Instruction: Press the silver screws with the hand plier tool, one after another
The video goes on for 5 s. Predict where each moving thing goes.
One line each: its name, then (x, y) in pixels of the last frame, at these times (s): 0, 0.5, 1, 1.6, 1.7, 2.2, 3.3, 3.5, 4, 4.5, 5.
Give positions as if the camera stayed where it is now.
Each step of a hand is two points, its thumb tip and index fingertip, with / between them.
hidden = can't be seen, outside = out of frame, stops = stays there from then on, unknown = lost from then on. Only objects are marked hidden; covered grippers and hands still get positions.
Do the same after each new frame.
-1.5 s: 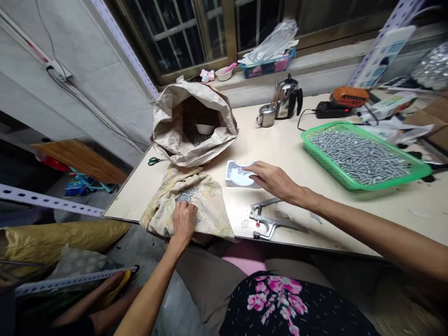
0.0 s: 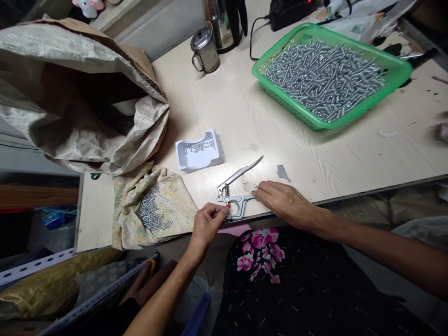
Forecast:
silver hand plier tool: (237, 192) (237, 191) (238, 189) (237, 190) (237, 189) (237, 189) (237, 188) (237, 189) (238, 192) (252, 187) (254, 186)
left hand: (228, 209)/(226, 214) (228, 208)/(227, 213) (229, 210)/(225, 216) (229, 210)/(226, 216) (230, 210)/(226, 217) (230, 210)/(226, 216) (231, 209)/(227, 217) (231, 210)/(227, 217) (230, 206)/(228, 206) (255, 195)/(255, 169) (255, 188)/(252, 187)
right hand: (264, 198)/(257, 201) (264, 197)/(258, 202) (264, 195)/(258, 201) (264, 196)/(258, 201) (264, 197)/(257, 201) (264, 195)/(258, 200) (253, 198)/(241, 166) (256, 199)/(241, 169) (255, 196)/(241, 173) (262, 196)/(253, 170) (258, 184)/(263, 185)

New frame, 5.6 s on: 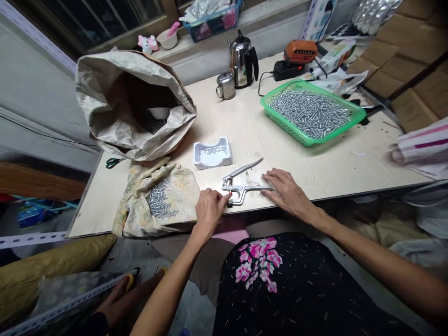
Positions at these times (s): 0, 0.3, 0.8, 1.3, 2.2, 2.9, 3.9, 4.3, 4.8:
silver hand plier tool: (242, 184) (241, 185) (240, 185) (242, 187) (240, 185) (242, 182) (242, 186) (243, 186) (252, 182)
small silver screw: (230, 197) (218, 181) (193, 147) hidden hidden hidden hidden hidden hidden
small silver screw: hidden hidden hidden hidden (221, 193) (231, 195) (233, 202) stops
left hand: (226, 193)/(221, 200) (225, 197)/(225, 198) (190, 151)/(189, 147) (166, 207)/(171, 211) (223, 195)/(222, 199) (234, 194)/(229, 201) (239, 199)/(231, 208) (234, 199)/(230, 208) (253, 191)/(252, 169)
right hand: (265, 191)/(262, 176) (264, 190)/(263, 179) (265, 190)/(264, 183) (268, 193)/(264, 186) (255, 191)/(251, 188) (261, 187)/(256, 192) (259, 195)/(247, 166) (258, 189)/(251, 172) (264, 189)/(258, 173)

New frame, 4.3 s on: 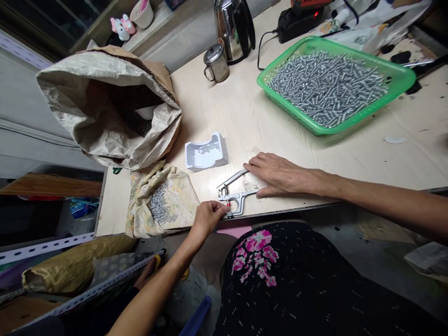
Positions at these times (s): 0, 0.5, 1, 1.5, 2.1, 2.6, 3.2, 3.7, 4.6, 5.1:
silver hand plier tool: (238, 191) (248, 185) (250, 185) (236, 189) stops
small silver screw: hidden hidden hidden hidden hidden hidden hidden (214, 201) (225, 207) (227, 207)
left hand: (230, 206)/(226, 213) (251, 195)/(248, 171) (250, 185)/(247, 185) (228, 202)/(221, 210) (219, 214)/(222, 213) (166, 179)/(167, 177) (166, 210)/(170, 215) (212, 204)/(215, 204) (225, 207)/(224, 210) (228, 207)/(227, 211)
right hand: (254, 194)/(246, 175) (262, 194)/(254, 176) (253, 177)/(257, 182) (258, 194)/(250, 183) (261, 190)/(254, 189) stops

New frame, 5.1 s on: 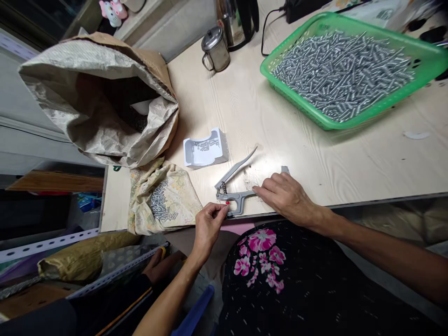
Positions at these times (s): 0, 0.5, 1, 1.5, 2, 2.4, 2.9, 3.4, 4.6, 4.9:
silver hand plier tool: (237, 189) (237, 189) (237, 189) (238, 191) (248, 186) (250, 184) (250, 189) (234, 197) (237, 187) (237, 188)
left hand: (228, 207)/(228, 210) (230, 207)/(227, 212) (229, 207)/(228, 212) (229, 207)/(227, 211) (254, 197)/(249, 172) (253, 194)/(250, 178) (253, 190)/(249, 190) (221, 200)/(216, 206) (204, 191)/(203, 193) (169, 186)/(172, 187)
right hand: (261, 190)/(256, 192) (263, 190)/(263, 198) (263, 194)/(260, 196) (253, 195)/(243, 169) (254, 195)/(251, 179) (259, 188)/(258, 180) (257, 183)/(261, 190) (255, 204)/(250, 190) (257, 196)/(257, 199) (257, 198)/(257, 200)

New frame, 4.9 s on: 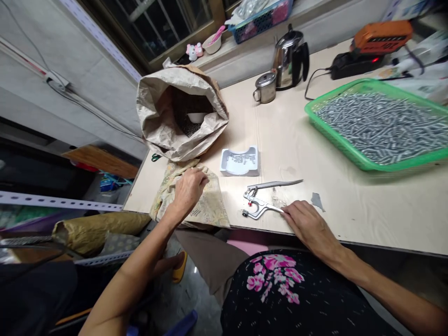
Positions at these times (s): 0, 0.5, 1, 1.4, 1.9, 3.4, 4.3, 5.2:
silver hand plier tool: (265, 201) (265, 200) (263, 198) (266, 197) (266, 198) (279, 199) (267, 199) (261, 202)
small silver screw: hidden hidden (223, 202) (252, 207) (253, 210) hidden hidden hidden
left hand: (206, 182)/(206, 184) (196, 209)/(197, 213) (223, 203)/(222, 207) (254, 207)/(248, 214) (258, 210)/(248, 217) (280, 211)/(280, 187) (255, 198)/(250, 195) (234, 202)/(233, 208)
right hand: (284, 214)/(283, 217) (283, 215)/(283, 218) (287, 209)/(286, 215) (291, 205)/(291, 213) (291, 205)/(291, 213) (290, 210)/(288, 193) (292, 205)/(286, 188) (285, 210)/(285, 217)

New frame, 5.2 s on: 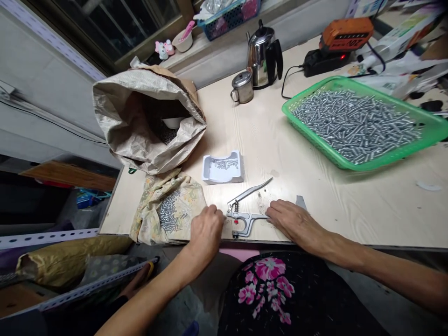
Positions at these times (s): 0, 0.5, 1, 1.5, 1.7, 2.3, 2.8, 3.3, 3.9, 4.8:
silver hand plier tool: (248, 211) (247, 213) (247, 212) (249, 211) (248, 211) (247, 211) (263, 209) (266, 214) (266, 214) (243, 210)
small silver screw: hidden hidden (204, 215) (235, 224) (235, 226) (235, 227) hidden hidden hidden (231, 225)
left hand: (219, 214)/(220, 220) (182, 214)/(183, 218) (203, 218)/(204, 218) (238, 225)/(234, 228) (238, 227)/(233, 232) (238, 227)/(233, 233) (265, 220)/(268, 196) (274, 217)/(269, 210) (270, 212)/(264, 218) (229, 225)/(227, 232)
right hand: (272, 217)/(273, 225) (271, 221)/(272, 225) (272, 218)/(274, 225) (274, 216)/(276, 225) (274, 217)/(275, 226) (267, 220)/(256, 190) (273, 223)/(263, 192) (274, 213)/(274, 212) (270, 208)/(276, 216) (262, 212)/(265, 216)

